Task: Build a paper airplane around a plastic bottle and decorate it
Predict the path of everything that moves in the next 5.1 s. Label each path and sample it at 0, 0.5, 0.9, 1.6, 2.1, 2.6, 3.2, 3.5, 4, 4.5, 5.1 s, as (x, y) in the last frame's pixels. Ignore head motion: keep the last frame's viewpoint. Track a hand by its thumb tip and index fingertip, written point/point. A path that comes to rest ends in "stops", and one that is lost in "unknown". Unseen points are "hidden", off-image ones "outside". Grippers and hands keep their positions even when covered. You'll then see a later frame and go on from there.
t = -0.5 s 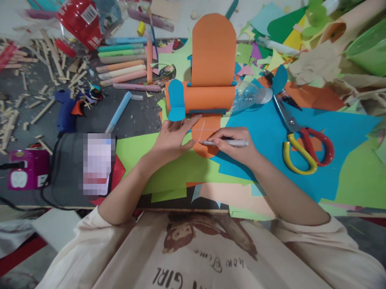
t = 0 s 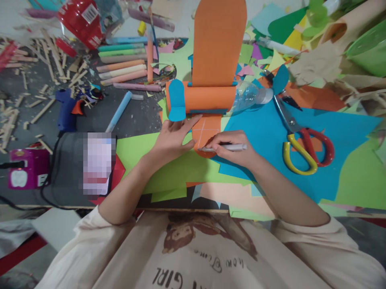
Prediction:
white marker pen: (223, 148) (225, 144) (232, 131) (234, 127) (231, 126) (231, 126) (230, 128) (232, 131) (239, 135) (240, 138) (242, 138)
right hand: (210, 146)/(208, 154) (212, 140)/(210, 148) (221, 127)/(214, 131) (219, 126)/(218, 126) (217, 126)/(215, 124) (218, 125)/(214, 123) (217, 126)/(214, 126) (217, 129)/(216, 132) (225, 133)/(225, 141) (228, 139)/(227, 148) (229, 136)/(229, 145)

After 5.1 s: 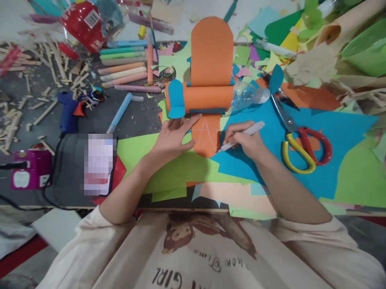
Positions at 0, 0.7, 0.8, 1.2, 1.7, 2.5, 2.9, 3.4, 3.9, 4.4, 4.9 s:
white marker pen: (241, 137) (217, 135) (217, 135) (216, 136) (225, 140) (237, 146) (240, 147) (233, 124) (231, 126) (228, 130) (231, 125)
right hand: (228, 136)/(227, 145) (208, 136)/(204, 135) (207, 136)/(203, 135) (207, 137)/(203, 138) (212, 140)/(212, 146) (219, 147)/(231, 155) (226, 148)/(236, 156) (225, 120)/(223, 123) (220, 122)/(217, 124) (217, 128)/(213, 131) (222, 122)/(218, 124)

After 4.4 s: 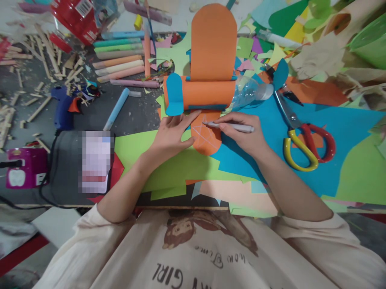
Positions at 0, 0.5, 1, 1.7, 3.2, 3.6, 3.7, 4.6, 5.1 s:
right hand: (217, 125)/(213, 128) (222, 119)/(219, 120) (217, 125)/(214, 128) (220, 121)/(216, 122) (220, 122)/(218, 126) (220, 123)/(219, 129) (220, 123)/(219, 129) (218, 125)/(214, 127) (218, 124)/(215, 128)

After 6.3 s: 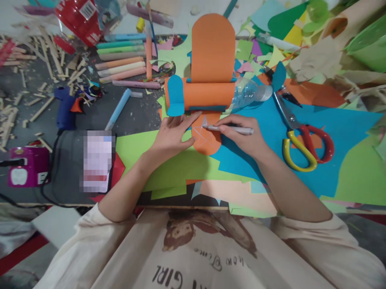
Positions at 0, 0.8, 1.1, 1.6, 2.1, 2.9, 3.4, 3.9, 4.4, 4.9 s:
white marker pen: (228, 129) (228, 132) (227, 134) (229, 134) (228, 134) (231, 131) (232, 131) (232, 130) (232, 134) (233, 136)
right hand: (218, 127)/(215, 131) (215, 130)/(216, 133) (215, 132)/(215, 136) (217, 132)/(218, 136) (217, 132)/(219, 137) (219, 129)/(221, 135) (220, 128)/(223, 134) (221, 127)/(224, 135) (219, 130)/(222, 137) (221, 133)/(222, 140)

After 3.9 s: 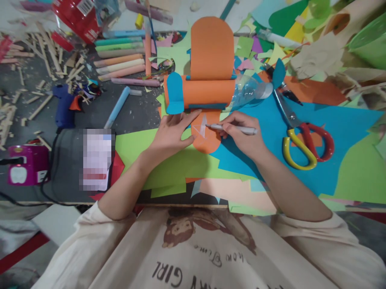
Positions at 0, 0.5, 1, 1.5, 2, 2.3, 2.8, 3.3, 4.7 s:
right hand: (220, 125)/(223, 133) (218, 128)/(222, 135) (221, 132)/(222, 138) (222, 129)/(223, 135) (225, 126)/(225, 132) (224, 129)/(225, 134) (225, 128)/(226, 134) (227, 127)/(227, 131) (228, 126)/(229, 132)

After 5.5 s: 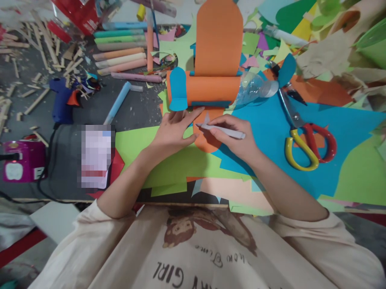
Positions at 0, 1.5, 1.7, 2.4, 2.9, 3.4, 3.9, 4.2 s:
white marker pen: (221, 130) (222, 130) (222, 130) (223, 131) (224, 130) (227, 131) (228, 131) (225, 130)
right hand: (209, 129)/(207, 130) (210, 129)/(208, 131) (211, 129)/(208, 130) (211, 128)/(210, 131) (212, 128)/(210, 132) (213, 128)/(215, 134) stops

